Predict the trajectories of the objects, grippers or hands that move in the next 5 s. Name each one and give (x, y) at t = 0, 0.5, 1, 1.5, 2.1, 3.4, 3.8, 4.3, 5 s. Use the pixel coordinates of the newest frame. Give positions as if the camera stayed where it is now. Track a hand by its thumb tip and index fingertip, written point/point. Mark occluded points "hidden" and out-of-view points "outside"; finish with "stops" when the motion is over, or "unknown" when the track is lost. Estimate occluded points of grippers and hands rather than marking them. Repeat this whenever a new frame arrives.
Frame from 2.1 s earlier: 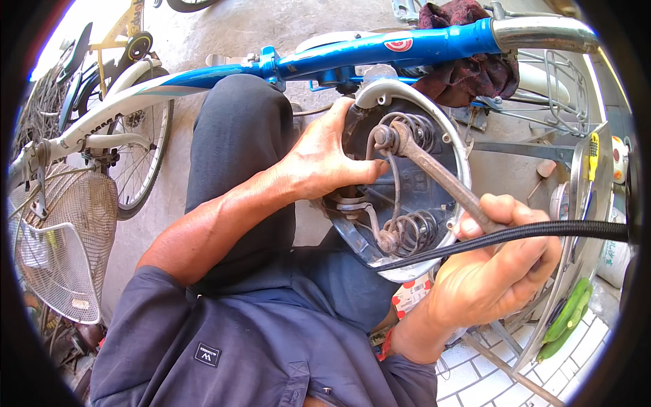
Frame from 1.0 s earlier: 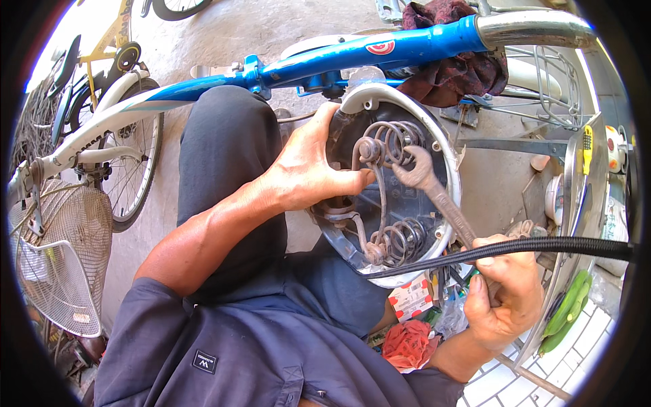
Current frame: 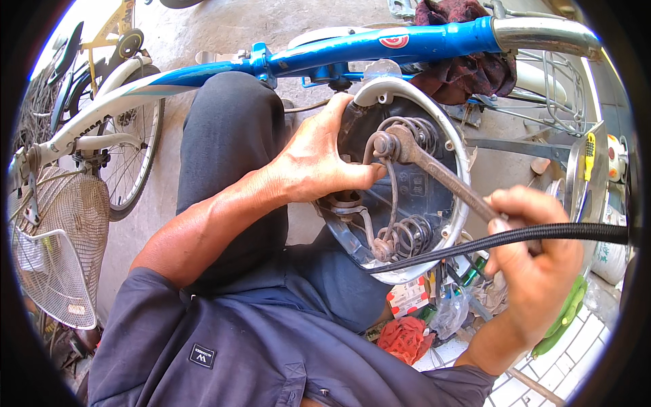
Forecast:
rusty open-end wrench: (460, 189) (458, 186) (422, 209) (479, 153) (422, 210) (467, 193) (472, 155) (432, 212) (454, 203)
right hand: (498, 230)/(503, 202) (489, 216)/(495, 192) (432, 256)/(444, 238) (549, 137)/(532, 142) (453, 272)/(461, 259) (553, 223)/(530, 187) (566, 134)/(531, 123) (489, 283)/(477, 240) (543, 253)/(511, 225)

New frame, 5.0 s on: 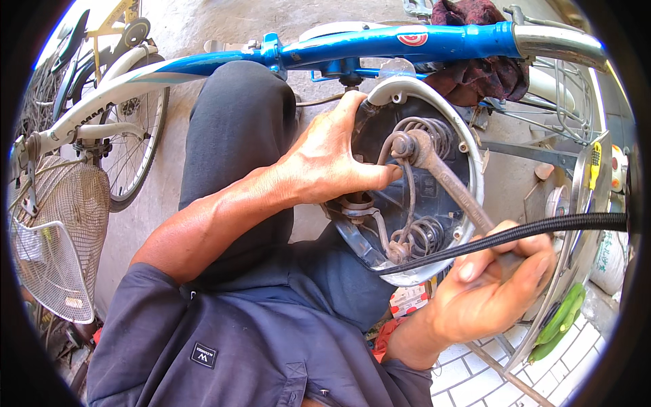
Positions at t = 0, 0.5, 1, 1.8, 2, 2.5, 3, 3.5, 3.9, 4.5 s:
rusty open-end wrench: (470, 206) (486, 209) (478, 199) (498, 150) (487, 174) (486, 201) (491, 167) (478, 205) (498, 154) (462, 209)
right hand: (554, 258)/(524, 229) (578, 271)/(565, 225) (576, 249)/(547, 213) (601, 138)/(575, 115) (586, 197)/(561, 173) (584, 259)/(555, 214) (589, 187)/(558, 161) (572, 285)/(545, 240) (601, 151)/(578, 127) (544, 320)/(532, 262)

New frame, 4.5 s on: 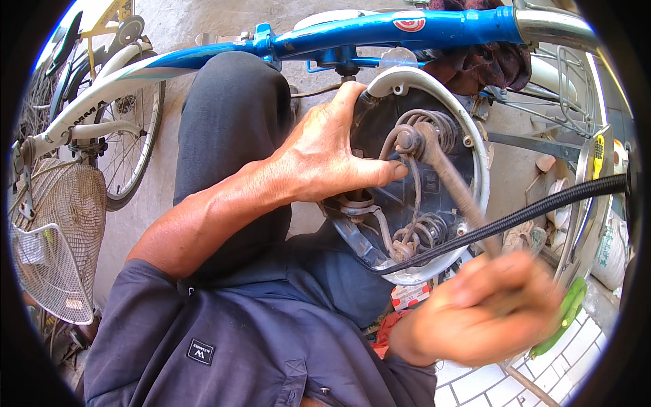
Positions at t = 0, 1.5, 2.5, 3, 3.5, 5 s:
rusty open-end wrench: (466, 203) (498, 218) (563, 294) (575, 274) hidden hidden
black smartphone: hidden hidden (581, 227) (581, 227) (583, 224) (607, 233)
left hand: (399, 174)/(377, 106) (393, 170)/(380, 111) (386, 167)/(373, 110) stops
right hand: (549, 323)/(539, 261) (580, 265)/(563, 230) (556, 323)/(558, 315) (573, 280)/(572, 288) (584, 218)/(592, 235) (593, 233)/(614, 251)

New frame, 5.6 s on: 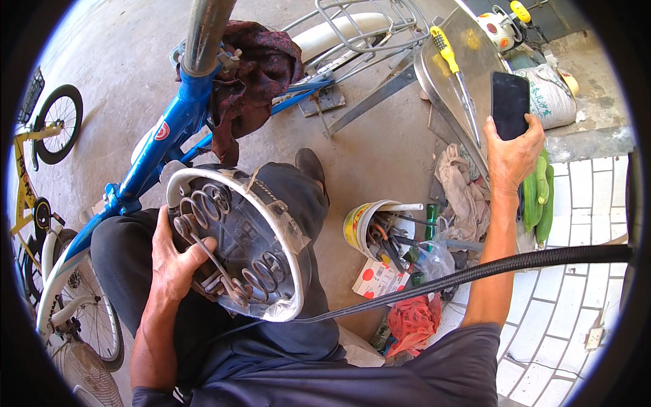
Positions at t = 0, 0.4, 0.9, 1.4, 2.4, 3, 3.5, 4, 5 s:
bicycle saddle with springs: (236, 243) (235, 243) (235, 242) (238, 243) (243, 240) (229, 244) (236, 266) (237, 273) (235, 275)
black smartphone: (511, 106) (509, 107) (506, 109) (499, 109) hidden (402, 136) stops
yellow-handled screwdriver: (456, 72) (456, 72) (456, 72) (456, 72) (450, 58) (537, 103) (461, 208) (415, 226) (370, 235)
left hand: (211, 244)/(191, 204) (211, 244)/(190, 204) (212, 244)/(190, 203) (211, 245)/(190, 202) (218, 245)/(195, 200) (218, 253)/(189, 203) (219, 278)/(203, 225) (220, 282)/(203, 235) (215, 285)/(214, 234)
right hand: (494, 118)/(530, 113) (492, 122)/(531, 113) (489, 126)/(528, 113) (488, 126)/(524, 114) (450, 57)/(461, 57) (537, 100)/(536, 95) (512, 195)/(507, 170) (502, 220)/(484, 181) (447, 231)/(455, 181)

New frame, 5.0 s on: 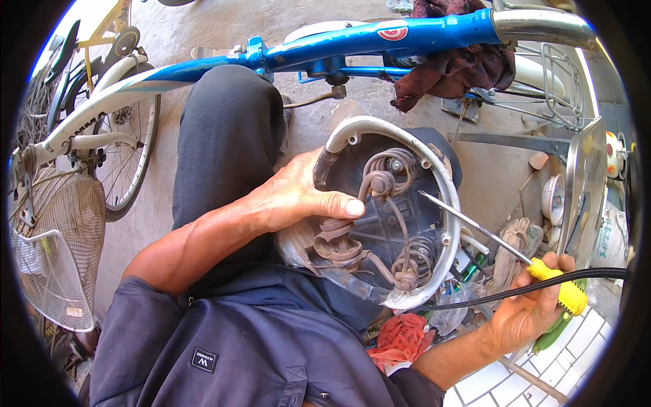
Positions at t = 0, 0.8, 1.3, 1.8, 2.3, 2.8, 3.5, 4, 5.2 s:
bicycle saddle with springs: (374, 214) (377, 214) (348, 183) (346, 186) (344, 188) (346, 187) (270, 178) (188, 204) (166, 105)
yellow-handled screwdriver: (519, 255) (528, 257) (559, 252) (525, 331) (484, 261) (492, 241) (474, 213) (325, 177) outside
left hand: (364, 214)/(364, 159) (364, 211)/(367, 163) (328, 181)/(326, 143) (324, 186)/(321, 149) (325, 192)/(320, 149) (327, 190)/(322, 146) (241, 176)/(240, 137) (139, 206)/(144, 170) (100, 106)/(116, 101)
right hand: (558, 285)/(566, 256) (578, 304)/(575, 268) (590, 323)/(594, 289) (576, 355)/(576, 340) (526, 365)/(569, 299) (540, 349)/(578, 277) (562, 288)/(566, 221) (538, 343)/(530, 184) (507, 8)/outside

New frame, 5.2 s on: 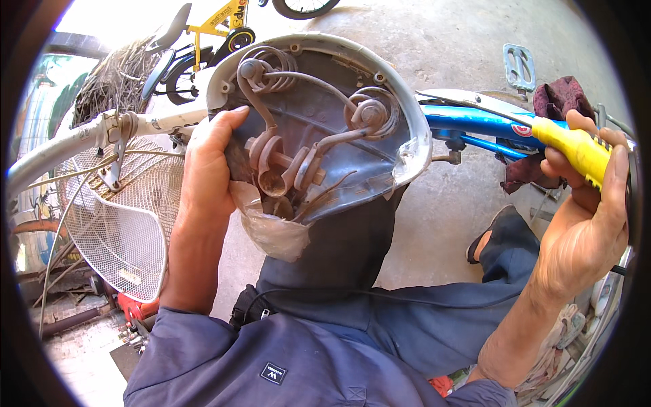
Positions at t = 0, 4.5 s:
bicycle saddle with springs: (315, 137) (405, 153)
left hand: (240, 112)/(257, 112) (358, 112)/(357, 107)

